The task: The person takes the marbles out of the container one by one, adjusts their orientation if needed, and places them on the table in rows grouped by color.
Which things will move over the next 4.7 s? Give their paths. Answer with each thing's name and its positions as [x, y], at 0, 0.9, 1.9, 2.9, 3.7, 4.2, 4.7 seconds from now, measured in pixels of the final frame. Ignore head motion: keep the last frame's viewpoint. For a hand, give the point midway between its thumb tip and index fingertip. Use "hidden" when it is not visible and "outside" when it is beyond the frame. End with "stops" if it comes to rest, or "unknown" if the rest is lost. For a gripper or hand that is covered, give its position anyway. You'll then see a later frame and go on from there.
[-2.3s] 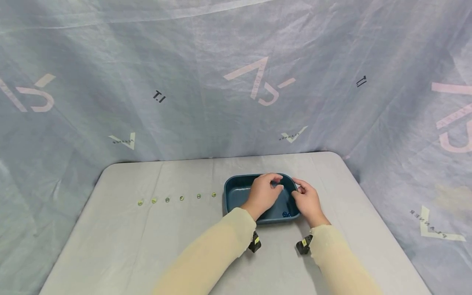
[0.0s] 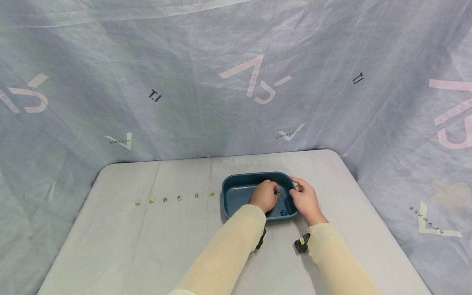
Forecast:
yellow-green glass marble: [278, 194] [279, 189] [255, 210] [157, 209] [120, 207] [123, 204] [125, 202]
left hand: [280, 194] [280, 189] [257, 210] [157, 209] [119, 206] [122, 202] [123, 201]

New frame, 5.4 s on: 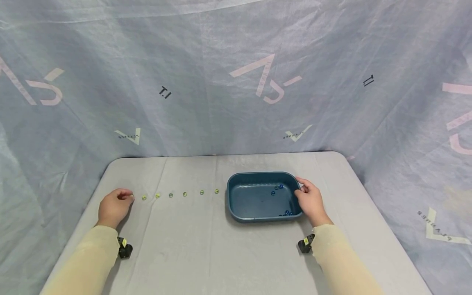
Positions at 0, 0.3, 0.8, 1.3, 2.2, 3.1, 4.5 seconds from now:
left hand: [131, 197] [129, 195] [165, 181] [217, 191] [274, 191] [279, 189] [277, 197]

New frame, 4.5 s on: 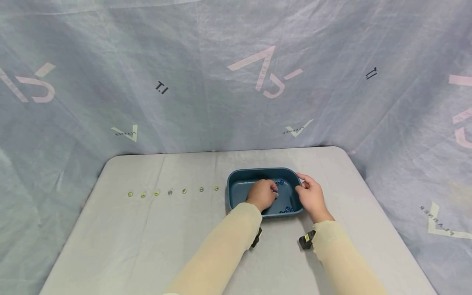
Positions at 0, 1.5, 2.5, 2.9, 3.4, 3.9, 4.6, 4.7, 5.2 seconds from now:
blue glass marble: [277, 194] [230, 194] [217, 200] stops
left hand: [278, 194] [233, 195] [218, 201] [219, 201] [219, 201] [219, 201] [235, 187] [244, 188] [282, 195]

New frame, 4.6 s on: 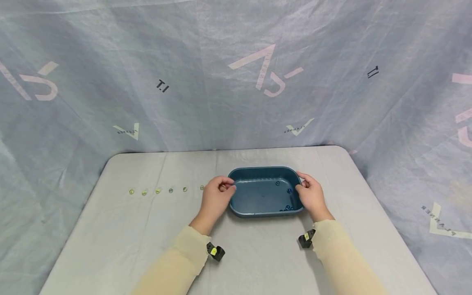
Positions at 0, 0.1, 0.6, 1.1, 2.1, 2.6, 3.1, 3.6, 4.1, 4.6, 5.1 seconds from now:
blue glass marble: hidden hidden hidden hidden hidden hidden hidden [287, 205] [287, 193] [284, 187] [251, 191]
left hand: [235, 186] [244, 187] [282, 194] [293, 194] [290, 205] [290, 210] [288, 211] [289, 207] [289, 195] [286, 188] [252, 192]

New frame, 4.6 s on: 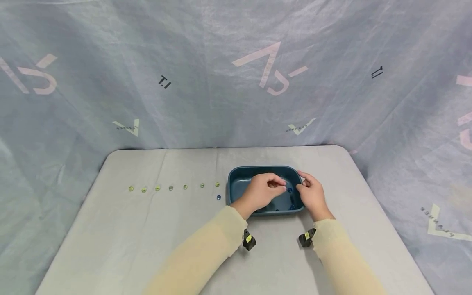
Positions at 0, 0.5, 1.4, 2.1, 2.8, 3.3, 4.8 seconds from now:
blue glass marble: [285, 187] [253, 190] [202, 194] [203, 198] stops
left hand: [287, 188] [254, 191] [202, 194] [204, 200] [204, 201] [204, 201] [250, 191]

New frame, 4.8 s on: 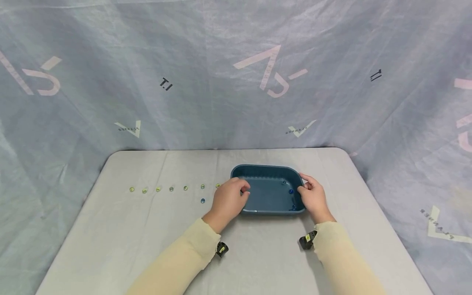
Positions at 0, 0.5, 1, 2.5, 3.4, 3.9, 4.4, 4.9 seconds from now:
blue glass marble: hidden hidden hidden [290, 205] [275, 188] [245, 200] [205, 206] [180, 210]
left hand: [250, 192] [260, 193] [288, 204] [291, 206] [276, 189] [245, 201] [205, 208] [180, 211]

